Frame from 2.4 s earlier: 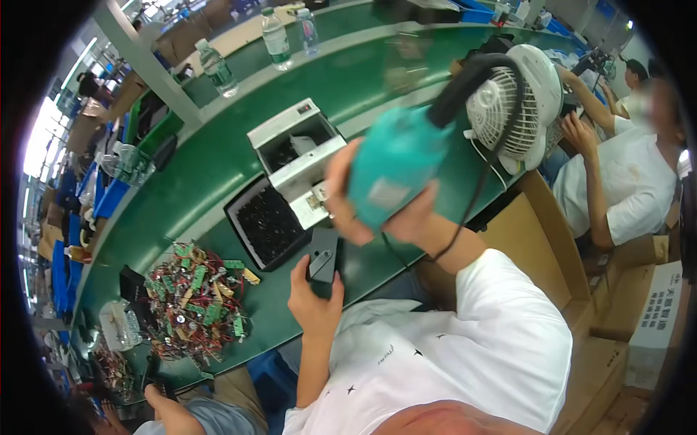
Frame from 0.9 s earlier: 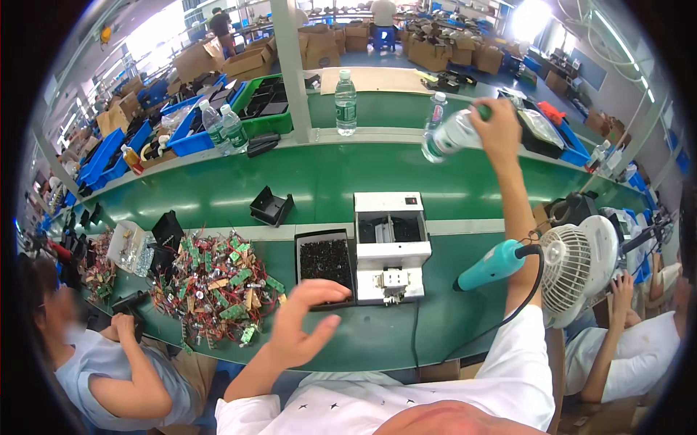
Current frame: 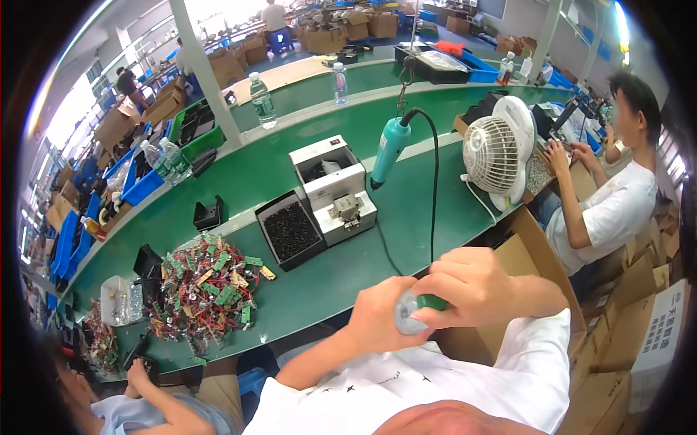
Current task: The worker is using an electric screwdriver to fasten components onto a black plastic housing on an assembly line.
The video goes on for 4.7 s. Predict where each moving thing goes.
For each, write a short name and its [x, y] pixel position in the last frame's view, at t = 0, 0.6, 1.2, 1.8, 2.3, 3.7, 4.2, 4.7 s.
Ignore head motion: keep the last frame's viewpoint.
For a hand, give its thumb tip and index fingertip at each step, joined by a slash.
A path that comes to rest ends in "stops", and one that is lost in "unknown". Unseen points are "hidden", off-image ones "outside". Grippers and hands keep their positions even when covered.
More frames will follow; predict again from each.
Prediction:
clear water bottle with green and white label: [413, 311] [378, 328] [367, 287] [446, 206] [466, 196] [409, 256] [371, 230] [339, 247]
green bottle cap: [431, 302] [499, 266] hidden hidden hidden [495, 214] hidden hidden
left hand: [426, 326]/[420, 287] [401, 342]/[404, 290] [391, 247]/[382, 250] [490, 253]/[518, 238] [508, 240]/[559, 226] [428, 240]/[422, 226] [396, 250]/[385, 200] [378, 250]/[365, 207]
right hand: [421, 313]/[415, 300] [503, 290]/[498, 273] [385, 250]/[375, 253] [390, 243]/[380, 247] [390, 243]/[380, 247] [524, 240]/[500, 193] [451, 233]/[432, 209] [422, 251]/[414, 241]

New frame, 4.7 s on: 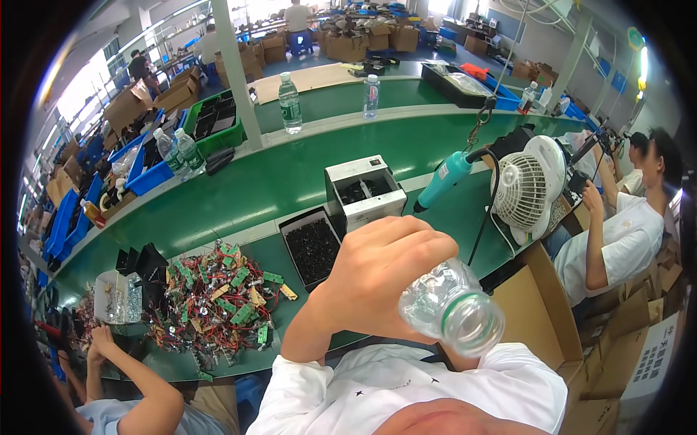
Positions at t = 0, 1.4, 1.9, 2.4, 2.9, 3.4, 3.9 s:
clear water bottle with green and white label: [436, 298] [462, 290] [514, 265] [519, 263] [471, 307] [427, 280] [393, 301]
green bottle cap: hidden hidden hidden hidden [524, 251] [484, 266] [483, 268]
left hand: [452, 295]/[456, 256] [500, 313]/[485, 269] [535, 305]/[557, 277] [537, 297]/[559, 265] [484, 272]/[478, 264] [446, 287]/[447, 246] [433, 298]/[426, 258]
right hand: [462, 285]/[452, 273] [399, 264]/[398, 258] [400, 261]/[398, 255] [402, 263]/[400, 256] [531, 262]/[511, 236] [508, 295]/[507, 266] [507, 285]/[512, 259]

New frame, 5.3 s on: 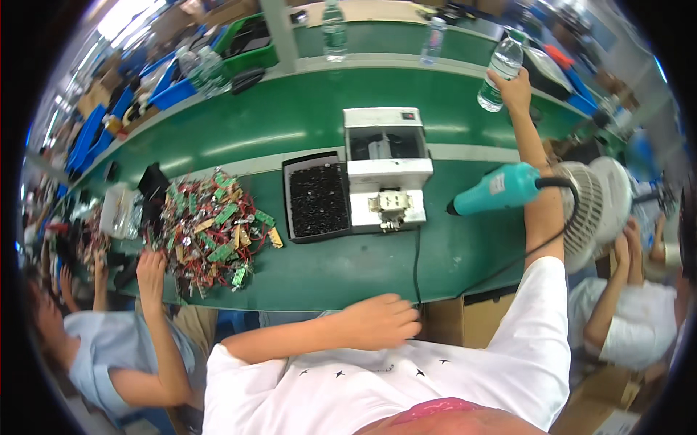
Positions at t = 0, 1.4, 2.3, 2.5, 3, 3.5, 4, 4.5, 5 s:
teal electric screwdriver: [497, 190] [497, 190] [497, 190] [497, 190] [497, 190] [497, 190] [488, 184] [434, 177] [407, 170]
clear water bottle with green and white label: [501, 72] [456, 52] stops
green bottle cap: [517, 36] [473, 17] stops
black plastic housing: hidden [488, 118] [393, 293] [360, 285] [361, 262] [357, 272] [370, 268] stops
left hand: [405, 337]/[403, 326] [355, 306]/[353, 303] [365, 311]/[388, 268] [328, 294]/[352, 258] [316, 245]/[359, 244] [337, 287]/[335, 287] [356, 269]/[350, 273] [354, 273]/[345, 279] [356, 272]/[346, 279]
right hand: [487, 68]/[507, 67] [476, 107]/[485, 94] [380, 305]/[429, 267] [363, 320]/[396, 257] [378, 295]/[381, 231] [365, 296]/[385, 236] [471, 195]/[463, 150] [420, 193]/[421, 135] [418, 188]/[412, 133]

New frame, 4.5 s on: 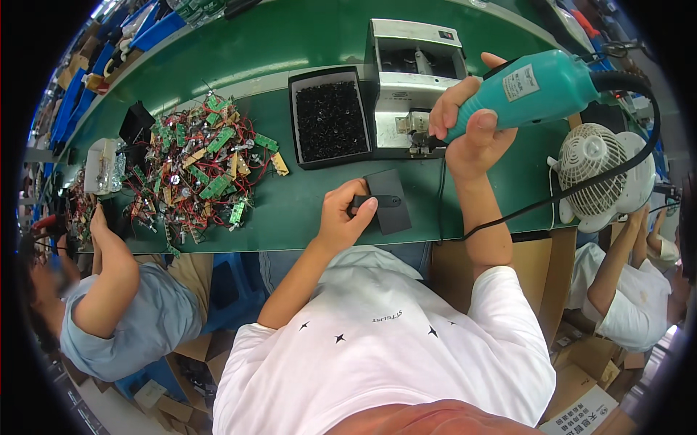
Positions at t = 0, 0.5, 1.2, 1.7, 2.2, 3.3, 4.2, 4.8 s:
teal electric screwdriver: [518, 96] [487, 80] [504, 158] [506, 183] [477, 182] [568, 131] [541, 108] [536, 110]
black plastic housing: [387, 201] [383, 203] [373, 204] [376, 206] [367, 211] [342, 135] [232, 18] [232, 18]
left hand: [373, 204]/[362, 211] [376, 203]/[364, 210] [404, 206]/[397, 196] [407, 209]/[398, 195] [407, 223]/[383, 176] [303, 137]/[292, 109] unknown
right hand: [487, 112]/[478, 52] [489, 105]/[467, 48] [514, 192]/[461, 76] [536, 214]/[481, 79] [478, 199]/[453, 87] [530, 118]/[550, 104] [497, 105]/[522, 94] [495, 105]/[525, 90]

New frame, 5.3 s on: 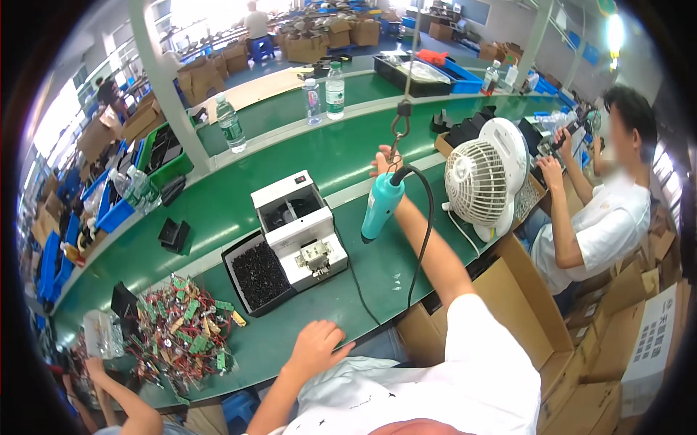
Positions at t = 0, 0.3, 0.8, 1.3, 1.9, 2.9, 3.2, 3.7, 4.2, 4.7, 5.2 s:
teal electric screwdriver: [381, 206] [381, 206] [381, 206] [381, 206] [381, 206] [381, 206] [381, 206] [382, 204] [336, 209] [342, 208] [362, 238]
black plastic housing: [440, 121] [440, 121] [394, 127] [371, 169] [300, 305] [291, 298] [301, 325] [319, 308] [320, 310] [324, 307] [317, 310]
left hand: [348, 341]/[341, 339] [340, 346]/[335, 344] [340, 347]/[335, 345] [353, 346]/[351, 340] [305, 323]/[307, 296] [290, 314]/[294, 313] [291, 332]/[289, 337] [310, 316]/[307, 323] [312, 318]/[308, 324] [314, 317]/[310, 322] [321, 310]/[305, 301]
right hand: [379, 155]/[382, 147] [406, 128]/[410, 125] [393, 138]/[394, 140] [443, 153]/[444, 148] [329, 326]/[326, 322] [313, 322]/[311, 303] [398, 290]/[400, 265] [392, 218]/[344, 184] [336, 229]/[301, 199] [342, 223]/[301, 207] [403, 253]/[308, 230]

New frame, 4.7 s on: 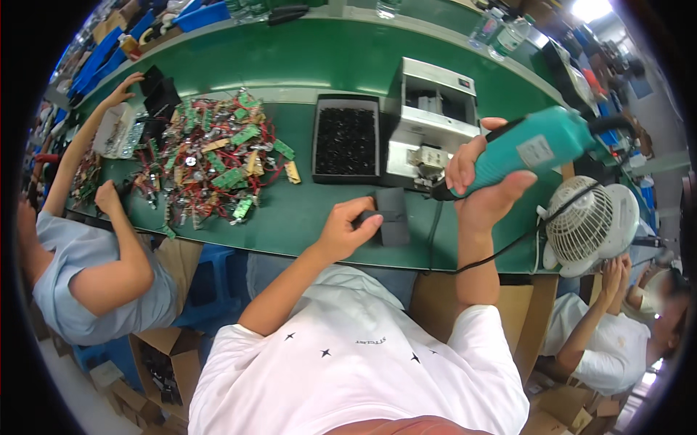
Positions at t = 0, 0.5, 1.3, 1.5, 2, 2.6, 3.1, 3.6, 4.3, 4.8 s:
teal electric screwdriver: [518, 151] [523, 196] [526, 204] [519, 188] [503, 181] [546, 250] [496, 164] [495, 136] stops
black plastic housing: [391, 216] [395, 217] [394, 221] [392, 215] [396, 216] [358, 197] [326, 53] [295, 52] stops
black plastic housing: hidden hidden hidden hidden hidden [570, 141] [570, 141] [543, 120] [484, 159] [428, 145]
left hand: [377, 221]/[369, 223] [402, 222]/[396, 203] [413, 237]/[407, 198] [409, 244]/[396, 185] [401, 244]/[391, 190] [343, 209]/[336, 167] [343, 21]/[337, 12] [347, 141]/[357, 116] [468, 119]/[459, 111] [386, 155]/[405, 149]
right hand: [538, 174]/[476, 112] [565, 250]/[492, 145] [560, 258]/[499, 145] [553, 238]/[482, 134] [516, 230]/[438, 145] [554, 277]/[524, 206] [531, 146]/[517, 125] [537, 129]/[560, 133] [498, 193]/[506, 67] [422, 199]/[431, 174]

